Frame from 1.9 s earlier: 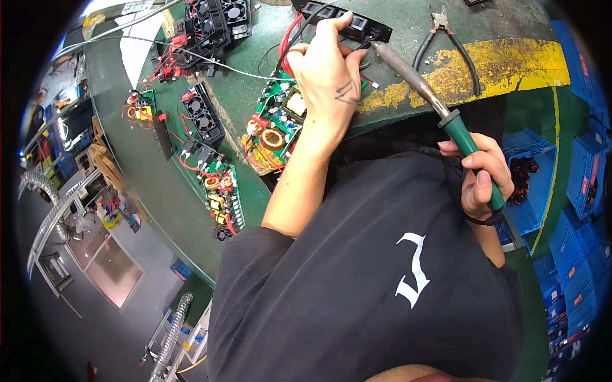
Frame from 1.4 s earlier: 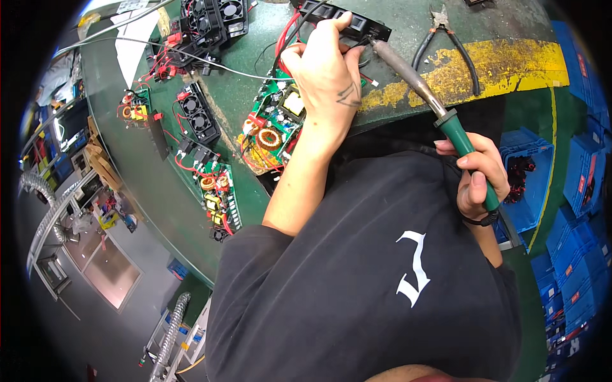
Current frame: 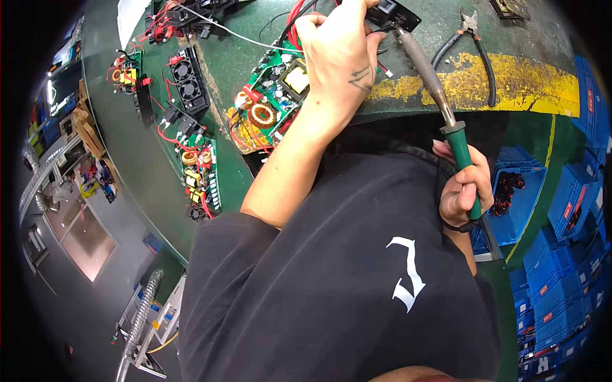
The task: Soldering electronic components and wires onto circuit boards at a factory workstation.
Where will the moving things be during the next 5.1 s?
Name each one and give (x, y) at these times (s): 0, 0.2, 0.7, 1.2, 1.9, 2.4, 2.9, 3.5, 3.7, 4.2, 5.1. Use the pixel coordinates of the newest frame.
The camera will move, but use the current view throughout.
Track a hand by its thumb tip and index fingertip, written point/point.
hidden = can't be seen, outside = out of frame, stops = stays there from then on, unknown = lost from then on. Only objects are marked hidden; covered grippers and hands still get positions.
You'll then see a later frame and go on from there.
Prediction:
green-handled soldering iron: (449, 119) (451, 117) (457, 115) (459, 114) (459, 114) (458, 115) (463, 118) (524, 133) (528, 134) (536, 138) (542, 149)
left hand: (372, 38)/outside (376, 36)/outside (381, 32)/outside (381, 35)/outside (379, 32)/outside (378, 31)/outside (381, 29)/outside (378, 34)/outside (380, 33)/outside (376, 32)/(372, 1) (369, 31)/(366, 0)
right hand: (472, 199)/(459, 170) (478, 190)/(464, 169) (485, 176)/(471, 161) (491, 176)/(476, 157) (490, 181)/(475, 159) (486, 179)/(473, 166) (490, 186)/(476, 167) (539, 207)/(529, 188) (541, 202)/(532, 184) (542, 199)/(536, 181) (544, 204)/(540, 186)

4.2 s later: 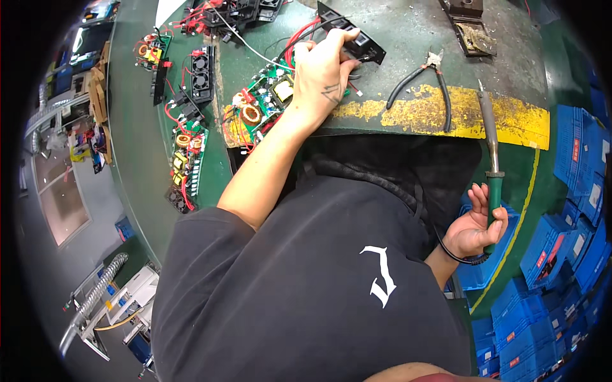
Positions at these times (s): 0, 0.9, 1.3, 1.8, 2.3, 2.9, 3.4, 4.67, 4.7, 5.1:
green-handled soldering iron: (494, 165) (502, 177) (504, 173) (511, 174) (444, 117) (391, 106) (437, 152) (394, 153) (394, 152) (402, 151)
green circuit board with wired fan panel: (273, 95) (274, 95) (273, 95) (266, 93) (266, 93) (268, 91) (270, 91) (262, 95) stops
left hand: (356, 63)/(357, 37) (352, 62)/(352, 36) (353, 63)/(354, 37) (336, 47)/(344, 28) (334, 53)/(330, 47) (347, 78)/(340, 74) (346, 75)/(340, 71) (351, 67)/(350, 52) stops
right hand: (500, 223)/(493, 205) (503, 230)/(499, 212) (505, 227)/(501, 209) (511, 230)/(506, 211) (441, 172)/(437, 154) (373, 148)/(378, 140) (434, 229)/(435, 198) (396, 212)/(402, 203) (394, 215)/(402, 204) (412, 206)/(411, 201)

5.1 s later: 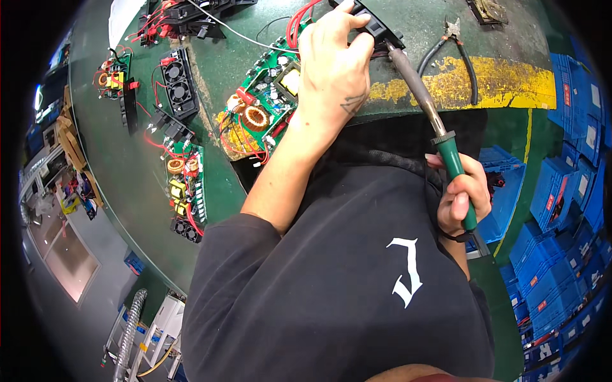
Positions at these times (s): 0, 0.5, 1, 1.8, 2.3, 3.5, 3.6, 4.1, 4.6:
green-handled soldering iron: (441, 133) (439, 142) (504, 159) (515, 153) (533, 153) (546, 154) (549, 162) (544, 237) (565, 226)
green circuit board with wired fan panel: (276, 93) (279, 92) (282, 91) (281, 95) (276, 94) (377, 127) (508, 199) (590, 237) hidden
left hand: (370, 39)/(377, 32) (365, 47)/(368, 37) (367, 40)/(368, 36) (363, 47)/(361, 43) (364, 47)/(360, 34) (335, 4)/outside outside unknown
right hand: (464, 192)/(455, 184) (443, 237)/(444, 192) (513, 227)/(505, 207) (523, 212)/(516, 192) (538, 210)/(531, 189) (549, 203)/(544, 183) (549, 210)/(545, 190) (534, 265)/(534, 250) (555, 255)/(555, 240)

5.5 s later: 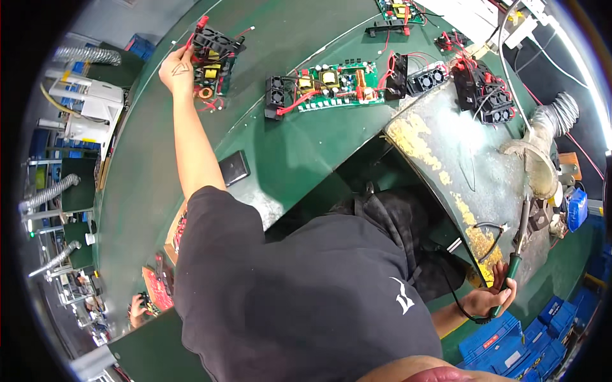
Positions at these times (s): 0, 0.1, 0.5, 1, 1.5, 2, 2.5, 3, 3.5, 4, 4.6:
green-handled soldering iron: (516, 252) (517, 249) (514, 244) (512, 202) (515, 215) (511, 230) (505, 238) (505, 222) (506, 233) (512, 238) (503, 289)
green circuit board with wired fan panel: (211, 72) (218, 68) (238, 67) (206, 96) (206, 96) (206, 96) (206, 96) (206, 96) (206, 96) (206, 96) hidden
green circuit board with two black end panels: (337, 86) (337, 86) (337, 86) (337, 82) (337, 81) (292, 40) (274, 34) (286, 3) stops
green circuit board with wired fan panel: (399, 10) (399, 10) (399, 10) (399, 10) (399, 10) (399, 10) (399, 10) (398, 3) (381, 7) (389, 37) (503, 203)
left hand: (192, 43)/(185, 44) (199, 38)/(192, 41) (232, 46)/(227, 46) (285, 106)/(296, 121) (280, 89)/(287, 100) (257, 9)/(258, 17) (266, 1)/outside (409, 23)/(396, 22) outside outside (519, 181)/(528, 191)
right hand: (508, 292)/(510, 277) (508, 290)/(509, 275) (507, 284)/(507, 268) (516, 244)/(512, 229) (517, 257)/(513, 243) (508, 270)/(506, 256) (499, 275)/(498, 261) (502, 261)/(500, 248) (500, 268)/(499, 255) (503, 274)/(502, 261) (485, 318)/(489, 306)

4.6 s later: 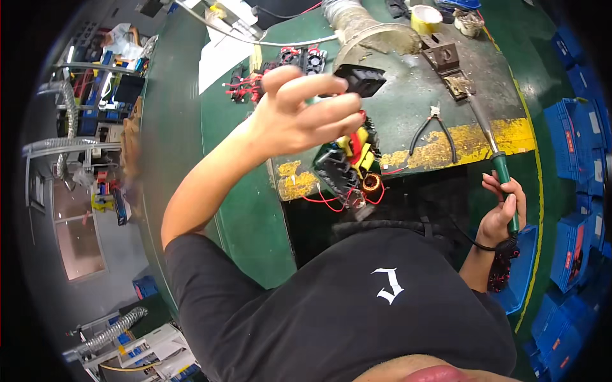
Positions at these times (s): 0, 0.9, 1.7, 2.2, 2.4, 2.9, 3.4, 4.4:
green-handled soldering iron: (496, 153) (522, 176) (508, 165) (515, 164) (511, 156) (522, 165) (540, 177) (525, 156)
green circuit board with wired fan panel: (351, 162) (448, 147) (383, 122) (389, 116) (389, 116) (389, 119) (386, 123) (345, 147)
silver solder wire: (321, 120) (321, 120) (321, 120) (321, 120) (321, 120) (321, 120) (321, 120) (288, 104)
left hand: (345, 118)/(353, 116) (432, 107)/(445, 127) (361, 82)/(379, 80) (342, 76)/(363, 63) (345, 119)/(339, 109) (391, 134)/(369, 119) (389, 148)/(386, 138) (306, 126)/(308, 119)
right hand: (512, 196)/(504, 181) (528, 217)/(521, 203) (516, 212)/(509, 197) (524, 209)/(517, 193) (524, 198)/(516, 184) (538, 204)/(530, 190) (551, 216)/(544, 201) (539, 200)/(532, 183)

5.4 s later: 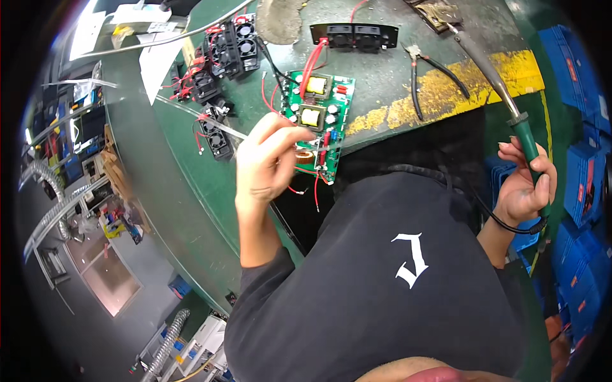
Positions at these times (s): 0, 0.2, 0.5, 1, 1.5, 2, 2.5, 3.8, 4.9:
green-handled soldering iron: (514, 114) (525, 128) (512, 126) (475, 111) (466, 101) (463, 98) (465, 98) (474, 96) (472, 98)
silver solder wire: (229, 130) (265, 101) (304, 87) (300, 88) (308, 64) (310, 64) (310, 66) (310, 60) (307, 64)
left hand: (291, 147)/(309, 131) (336, 126)/(340, 115) (374, 111)/(363, 97) (359, 85)/(369, 71) (360, 81)/(373, 65) (362, 81)/(372, 65) (364, 80)/(373, 64) stops
right hand: (547, 180)/(533, 154) (547, 189)/(537, 164) (545, 184)/(528, 161) (521, 153)/(502, 143) (517, 130)/(497, 127) (515, 125)/(494, 123) (515, 125)/(495, 122) (526, 125)/(505, 120) (524, 127)/(503, 124)

